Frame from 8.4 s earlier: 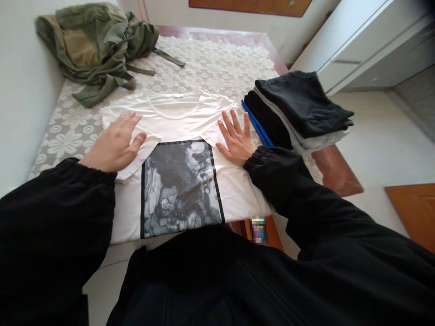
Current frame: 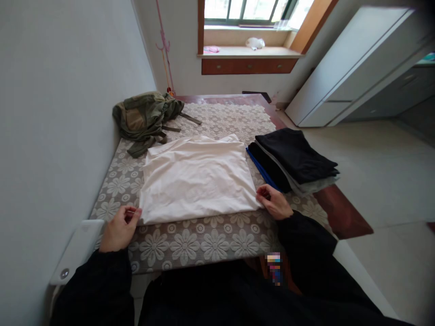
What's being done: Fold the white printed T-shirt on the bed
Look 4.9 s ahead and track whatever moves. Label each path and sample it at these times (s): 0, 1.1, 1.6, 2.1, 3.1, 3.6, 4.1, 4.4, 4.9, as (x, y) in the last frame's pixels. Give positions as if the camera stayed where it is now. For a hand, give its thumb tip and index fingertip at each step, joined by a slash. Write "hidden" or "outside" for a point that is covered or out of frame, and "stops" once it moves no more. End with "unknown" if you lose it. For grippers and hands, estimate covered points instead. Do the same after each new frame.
left hand: (140, 211)/(136, 213) (132, 225)/(127, 227) (134, 221)/(128, 224) (133, 223)/(129, 225) (140, 221)/(132, 220) (137, 218)/(133, 222) (127, 223)/(122, 228) (129, 229)/(123, 232) (132, 231)/(125, 235)
right hand: (255, 195)/(257, 194) (270, 206)/(271, 201) (272, 266)/(273, 263) (268, 260)/(270, 262) (250, 205)/(250, 197) (255, 201)/(261, 202) (272, 204)/(275, 201) (265, 214)/(264, 210) (265, 216)/(265, 212)

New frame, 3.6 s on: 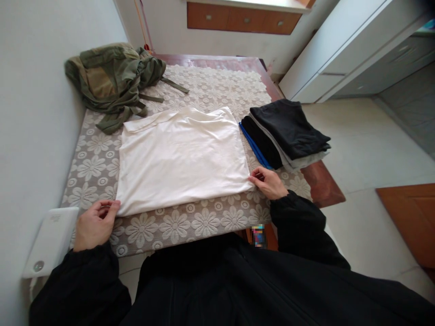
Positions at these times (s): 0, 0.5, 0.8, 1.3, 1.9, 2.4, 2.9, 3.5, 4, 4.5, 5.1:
white printed T-shirt: (182, 160) (184, 163) (183, 166) (185, 168) (187, 172) (192, 174) (191, 185) (193, 193) (192, 176) (189, 166) (187, 161)
left hand: (118, 204)/(114, 207) (107, 210)/(103, 214) (109, 216)/(104, 219) (114, 217)/(107, 222) (110, 225)/(101, 230) (113, 229)/(105, 233) (117, 254)/(115, 243) (80, 269)/(85, 269) (134, 177)/(132, 185) (117, 157)/(118, 161) (114, 150)/(112, 148)
right hand: (246, 178)/(251, 179) (263, 181)/(266, 178) (256, 191)/(254, 187) (255, 192)/(255, 189) (263, 200)/(257, 186) (267, 198)/(268, 198) (264, 217)/(258, 207) (284, 215)/(281, 217) (236, 157)/(234, 158) (236, 138)/(237, 138) (234, 134)/(235, 130)

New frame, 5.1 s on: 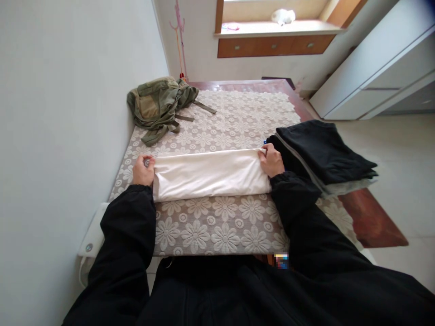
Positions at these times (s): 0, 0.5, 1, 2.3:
left hand: (153, 160)/(152, 159) (162, 197)/(154, 198) (161, 193)/(155, 193) (184, 178)/(179, 164)
right hand: (259, 153)/(260, 149) (267, 187)/(273, 183) (273, 185)/(283, 187) (235, 173)/(238, 158)

